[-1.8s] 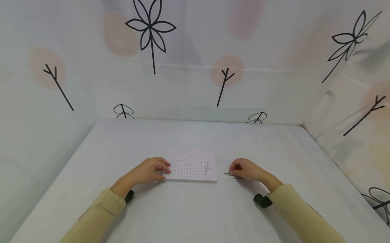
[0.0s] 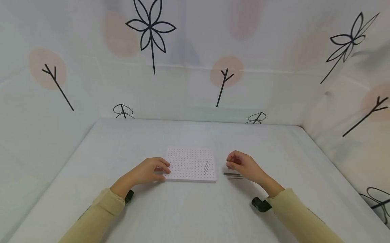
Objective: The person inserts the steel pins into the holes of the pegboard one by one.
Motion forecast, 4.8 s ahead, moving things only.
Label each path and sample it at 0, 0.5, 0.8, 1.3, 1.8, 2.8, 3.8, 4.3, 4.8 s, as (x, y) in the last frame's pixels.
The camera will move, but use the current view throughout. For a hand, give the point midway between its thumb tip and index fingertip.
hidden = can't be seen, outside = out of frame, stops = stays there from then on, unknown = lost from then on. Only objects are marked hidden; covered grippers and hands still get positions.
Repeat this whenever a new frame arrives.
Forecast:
thin steel pin: (229, 167) (224, 169) (220, 169) (215, 169) (211, 171) (208, 173) stops
right hand: (233, 165) (230, 166) (227, 166) (223, 167) (219, 169) (216, 172) (214, 174) (217, 173) (223, 174)

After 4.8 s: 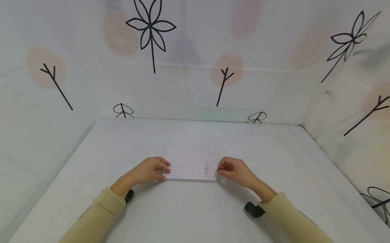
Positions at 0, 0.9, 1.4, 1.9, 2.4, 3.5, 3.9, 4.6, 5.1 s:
thin steel pin: hidden hidden hidden (232, 173) (233, 173) (233, 167) (228, 165) (217, 166) (212, 166)
right hand: (223, 173) (235, 173) (239, 174) (237, 174) (237, 174) (236, 169) (231, 165) (224, 163) (220, 164)

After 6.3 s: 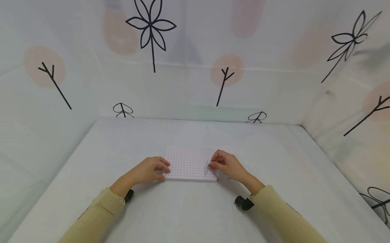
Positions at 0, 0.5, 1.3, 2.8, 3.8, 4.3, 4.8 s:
right hand: (217, 164) (215, 167) (222, 168) (239, 175) (237, 176) (237, 173) (235, 168)

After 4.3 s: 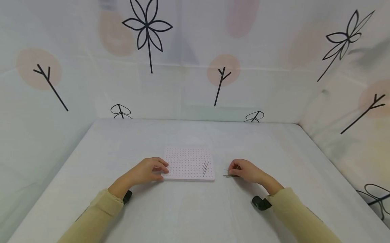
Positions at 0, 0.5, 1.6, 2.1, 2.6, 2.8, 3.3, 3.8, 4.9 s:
thin steel pin: (231, 169) (229, 166) (216, 167) (210, 167) stops
right hand: (235, 173) (233, 168) (222, 166) (217, 166) (214, 167) (214, 168) (214, 170) (220, 170) (235, 173)

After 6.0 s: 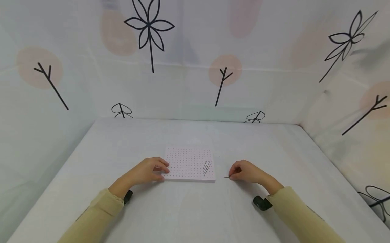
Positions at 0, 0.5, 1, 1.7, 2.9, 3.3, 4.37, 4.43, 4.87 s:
thin steel pin: (231, 176) (231, 175) (232, 171) (230, 166) (223, 167) (219, 167) (212, 169) stops
right hand: (236, 178) (236, 178) (236, 173) (234, 167) (227, 165) (225, 166) (218, 168) (218, 168) (216, 171)

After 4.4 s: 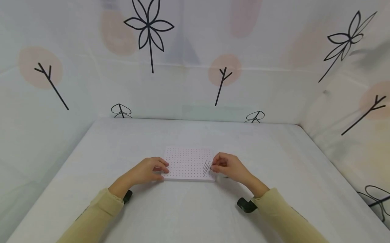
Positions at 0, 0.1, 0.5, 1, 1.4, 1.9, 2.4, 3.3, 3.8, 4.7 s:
right hand: (218, 168) (217, 168) (216, 170) (214, 172) (216, 172) (221, 173) (227, 173) (238, 174) (239, 177) (237, 179)

